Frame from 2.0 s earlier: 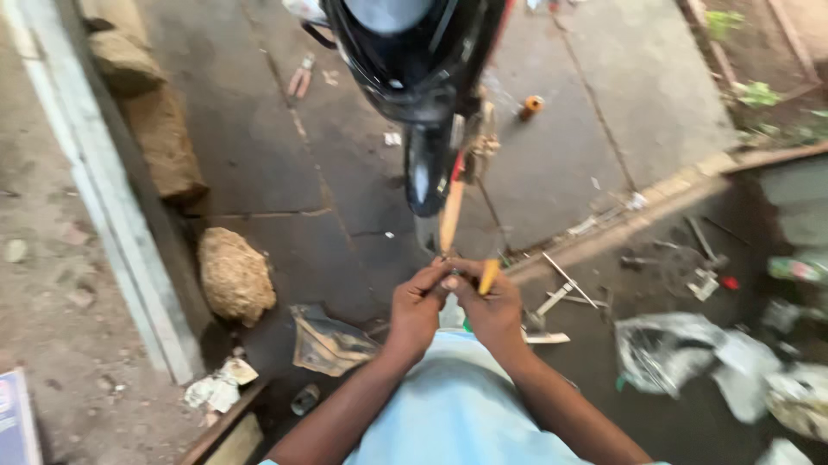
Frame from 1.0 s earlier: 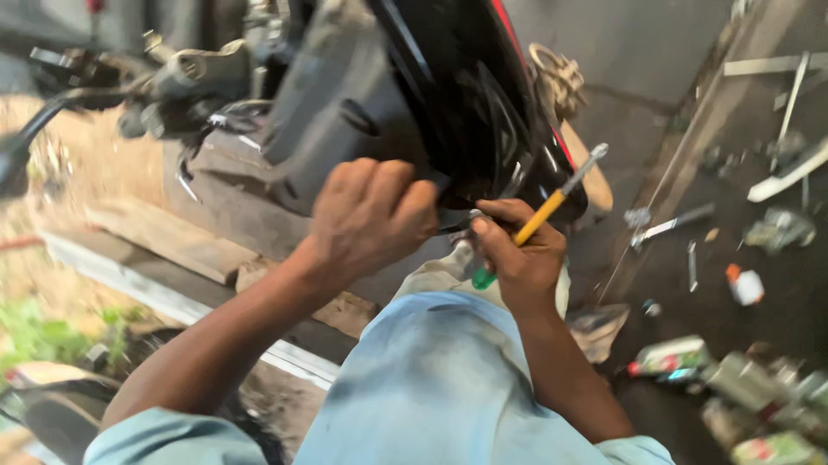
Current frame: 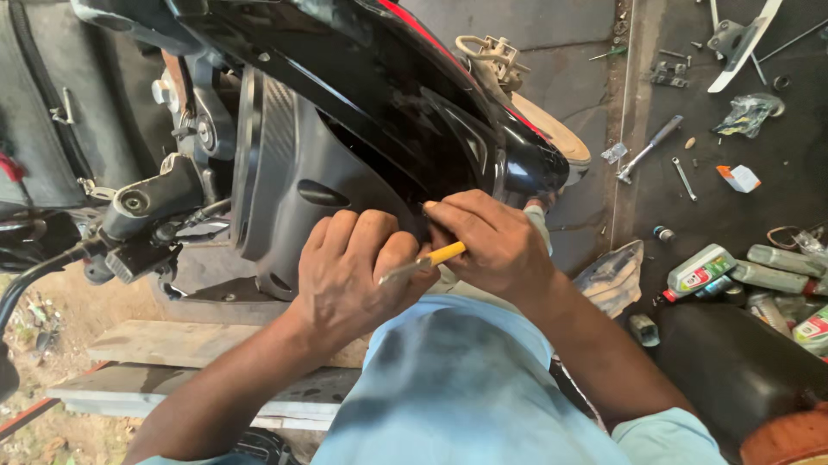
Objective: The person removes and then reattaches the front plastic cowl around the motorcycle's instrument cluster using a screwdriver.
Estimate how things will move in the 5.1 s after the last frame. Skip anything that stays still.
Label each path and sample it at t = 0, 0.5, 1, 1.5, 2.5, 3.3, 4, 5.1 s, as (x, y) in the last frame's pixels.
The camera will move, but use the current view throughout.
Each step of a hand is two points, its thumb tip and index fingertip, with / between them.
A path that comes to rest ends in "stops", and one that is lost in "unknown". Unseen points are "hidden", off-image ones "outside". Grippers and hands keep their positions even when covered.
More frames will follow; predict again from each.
screwdriver with green handle and yellow shaft: (446, 253) (447, 284) (442, 265) (458, 253) (535, 206) (549, 197) (537, 178) (414, 283)
small silver screw: hidden hidden outside hidden hidden hidden (209, 261) (291, 275)
left hand: (427, 245)/(402, 238) (419, 249)/(400, 258) (432, 247)/(403, 256) (434, 243)/(405, 255) (258, 256)/(256, 226) (278, 239)/(255, 219) (194, 273)/(170, 274) (307, 350)/(302, 315)
right hand: (428, 227)/(435, 202) (435, 246)/(437, 233) (440, 233)/(425, 211) (437, 208)/(434, 175) (484, 217)/(484, 210) (492, 211)/(496, 193) (483, 197)/(488, 181) (394, 304)/(409, 218)

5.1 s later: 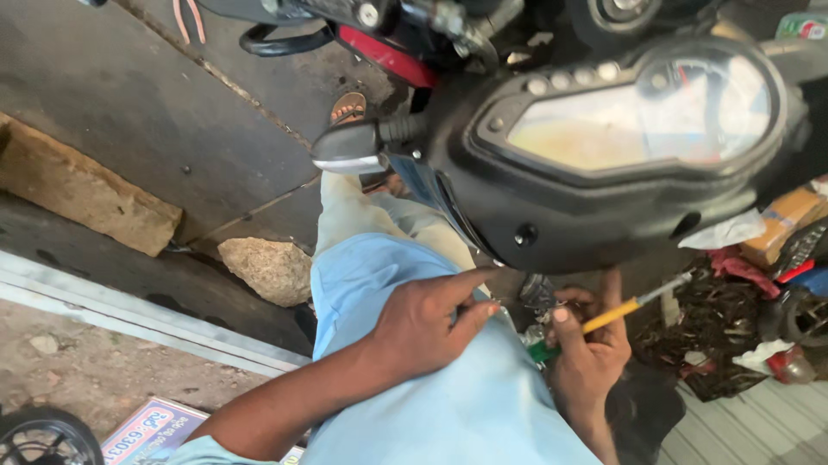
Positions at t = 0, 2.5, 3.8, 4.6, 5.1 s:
screwdriver with green handle and yellow shaft: (608, 318) (561, 308) (555, 306) (545, 313) (539, 309)
small silver screw: (520, 239) hidden hidden hidden (545, 252)
left hand: (490, 314)/(493, 276) (584, 229)/(585, 219) (548, 262)/(549, 256) (537, 266)/(539, 259) (546, 252)/(535, 243)
right hand: (558, 312)/(611, 266) (560, 302)/(553, 256) (542, 307)/(543, 279) (542, 322)/(539, 300) (537, 316)/(534, 273)

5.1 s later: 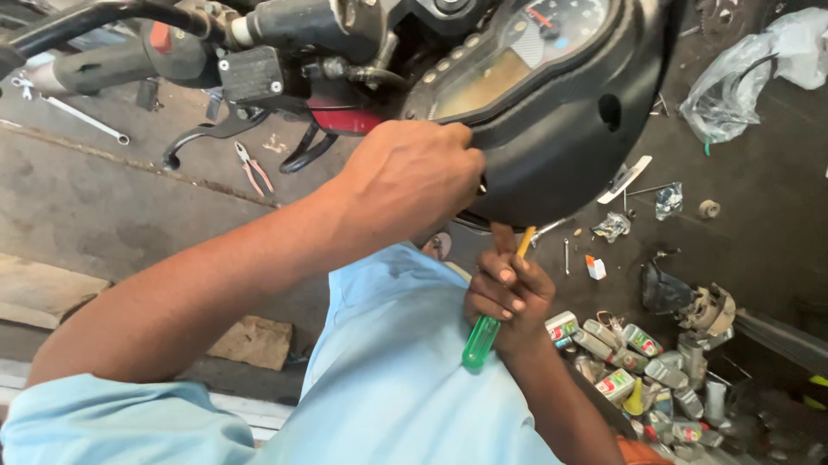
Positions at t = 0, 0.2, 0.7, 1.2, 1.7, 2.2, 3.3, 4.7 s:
screwdriver with green handle and yellow shaft: (521, 252) (538, 262) (649, 285) (688, 253) (671, 233) (681, 210) (736, 196) (602, 248)
small silver screw: (481, 189) (497, 189) (583, 265) hidden hidden hidden hidden hidden
left hand: (468, 183)/(453, 180) (486, 185)/(481, 174) (590, 268)/(579, 267) (670, 237)/(582, 227) (637, 245)/(621, 239) (609, 133)/(643, 100) (593, 152)/(611, 116) (599, 132)/(618, 104)
right hand: (523, 260)/(499, 219) (551, 270)/(508, 221) (578, 282)/(575, 259) (615, 277)/(605, 265) (610, 251)/(604, 241) (629, 212)/(620, 210) (669, 196)/(664, 193) (598, 260)/(557, 193)

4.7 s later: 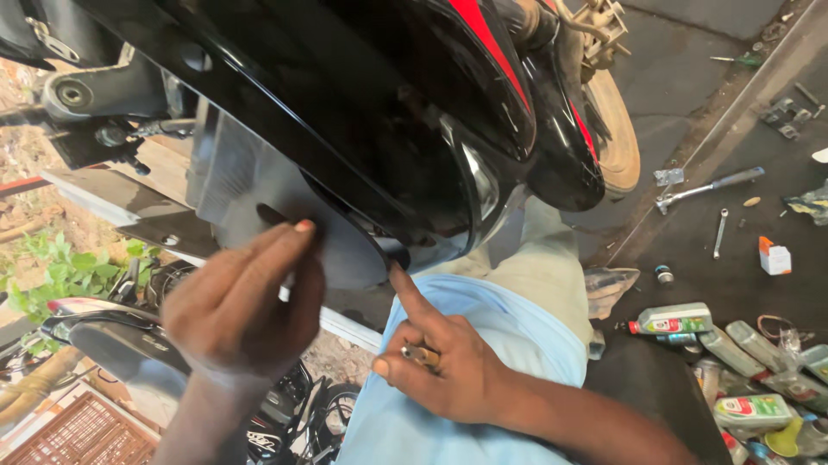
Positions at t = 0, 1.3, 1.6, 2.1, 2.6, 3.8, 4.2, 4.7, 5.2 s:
screwdriver with green handle and yellow shaft: (417, 354) (469, 354) (484, 360) (496, 372) (506, 388) (476, 388) (468, 390) (438, 388) (418, 373)
left hand: (320, 244)/(306, 223) (366, 311)/(333, 295) (369, 315)/(341, 305) (353, 315)/(346, 306) (345, 310)/(336, 299) (364, 319)/(332, 308) (361, 317)/(338, 305) (351, 322)/(341, 303) (329, 325)/(342, 308)
right hand: (388, 370)/(401, 263) (421, 393)/(401, 309) (423, 389)/(409, 301) (442, 412)/(433, 310) (457, 411)/(446, 321) (498, 414)/(464, 366) (496, 418)/(462, 379) (422, 404)/(417, 323) (437, 385)/(423, 311)

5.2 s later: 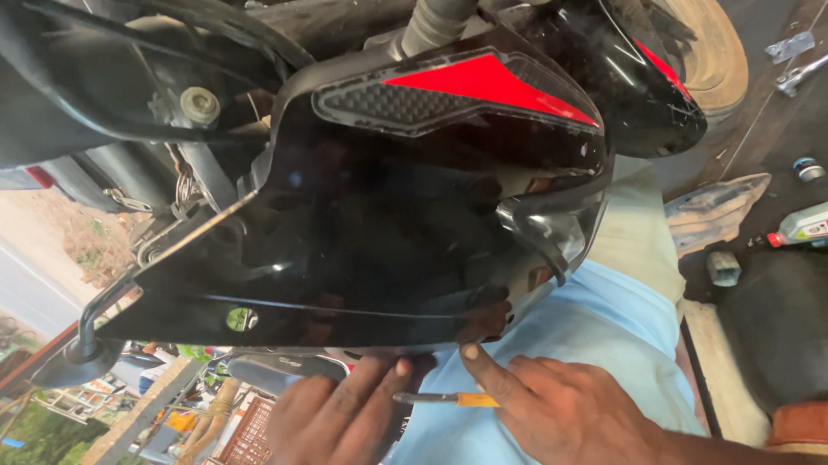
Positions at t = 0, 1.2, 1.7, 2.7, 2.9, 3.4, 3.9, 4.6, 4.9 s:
screwdriver with green handle and yellow shaft: (489, 402) (697, 425) outside (153, 402) (139, 418) (145, 413) (135, 441) (129, 428) (118, 450)
left hand: (384, 379)/(389, 364) (389, 351)/(249, 267) (316, 302)/(262, 257) (298, 294)/(231, 256) (297, 294)/(224, 257) (303, 295)/(225, 260) (307, 300)/(221, 263) (313, 302)/(216, 265) (312, 295)/(217, 264)
right hand: (515, 405)/(475, 340) outside/(635, 414) outside (80, 428)/(1, 427) (104, 441)/outside (132, 438)/outside (152, 456)/outside (136, 440)/outside (139, 448)/outside

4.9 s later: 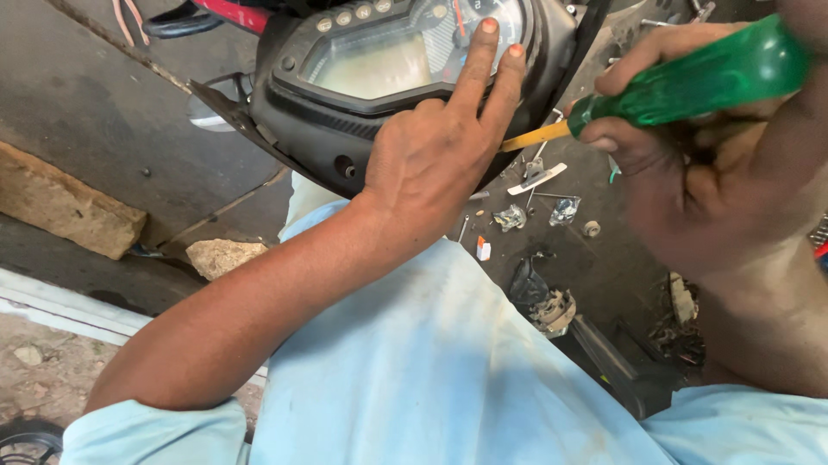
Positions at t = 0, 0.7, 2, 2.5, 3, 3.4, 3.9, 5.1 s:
screwdriver with green handle and yellow shaft: (559, 130) (549, 113) (555, 122) (532, 105) (515, 115) (514, 98) (524, 93) (533, 100)
small silver screw: hidden hidden hidden (497, 156) (484, 150) (486, 142) (484, 143) hidden
left hand: (456, 131)/(510, 50) (457, 129)/(508, 50) (446, 134)/(489, 52) (484, 159)/(487, 92) (476, 154)/(472, 42) (475, 152)/(472, 41) (478, 153)/(479, 45) (532, 145)/(534, 95)
right hand: (607, 132)/(787, 2) (613, 135)/(708, 36) (582, 105)/(631, 22) (535, 70)/(582, 25) (548, 106)/(561, 55) (530, 62)/(582, 19) (549, 96)/(585, 66) (581, 46)/(580, 48)

